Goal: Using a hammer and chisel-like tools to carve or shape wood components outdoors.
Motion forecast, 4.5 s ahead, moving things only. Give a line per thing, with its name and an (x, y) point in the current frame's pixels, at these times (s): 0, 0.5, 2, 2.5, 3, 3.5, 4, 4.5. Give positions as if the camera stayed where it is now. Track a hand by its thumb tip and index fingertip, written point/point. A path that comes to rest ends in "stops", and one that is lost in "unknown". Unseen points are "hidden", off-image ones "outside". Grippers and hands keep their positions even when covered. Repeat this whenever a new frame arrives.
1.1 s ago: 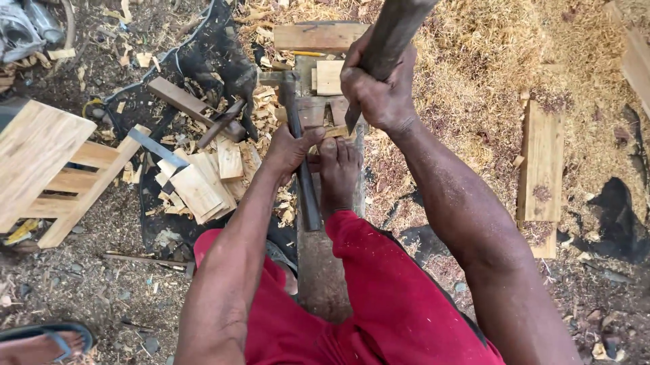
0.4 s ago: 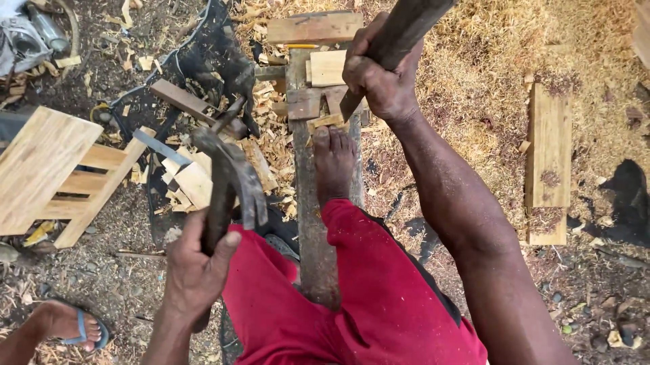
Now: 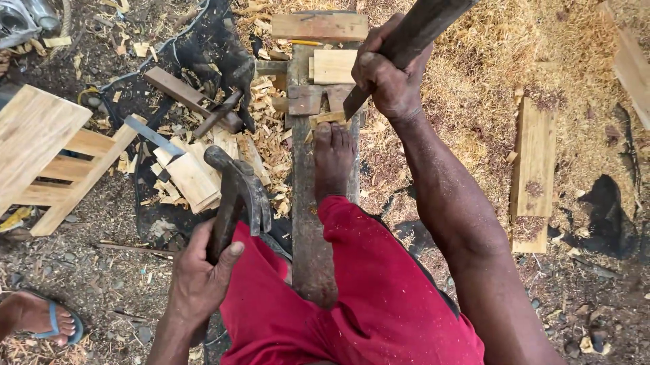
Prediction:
claw hammer with dark handle: (230, 203) (228, 197) (343, 47) (239, 204) (275, 220) (266, 226) (231, 221) (214, 228)
long chisel-like blade with dark handle: (396, 53) (384, 63) (372, 63) (464, 35) (330, 62) (360, 77) (260, 43) (253, 44)
left hand: (242, 245)/(224, 222) (240, 236)/(225, 217) (324, 100)/outside (243, 237)/(223, 203) (278, 249)/(265, 228) (268, 248)/(256, 228) (241, 256)/(218, 227) (228, 267)/(205, 234)
right hand: (366, 55)/(377, 47) (352, 79)/(362, 69) (345, 67)/(345, 52) (472, 29)/outside (336, 80)/(333, 65) (339, 96)/(353, 93) (239, 68)/(267, 59) (237, 71)/(255, 64)

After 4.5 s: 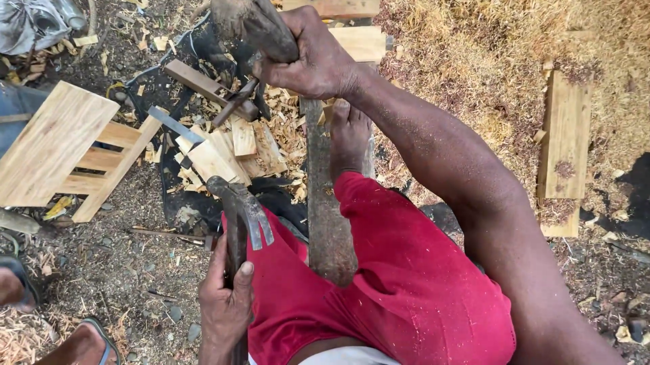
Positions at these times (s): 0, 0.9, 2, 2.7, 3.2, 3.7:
claw hammer with dark handle: (237, 225) (240, 223) (265, 55) (274, 42) (242, 130) (320, 216)
long chisel-like blade with dark handle: (272, 43) (272, 45) (331, 33) (333, 39) outside (412, 45)
left hand: (251, 263)/(228, 232) (254, 261)/(230, 231) (269, 134)/(226, 52) (262, 127)/(244, 14) (251, 178)/(224, 129) (320, 248)/(309, 219)
right hand: (257, 70)/(275, 63) (264, 71)/(279, 63) (306, 52)/(314, 54) (307, 62)/(313, 60) outside (384, 34)/(392, 40)

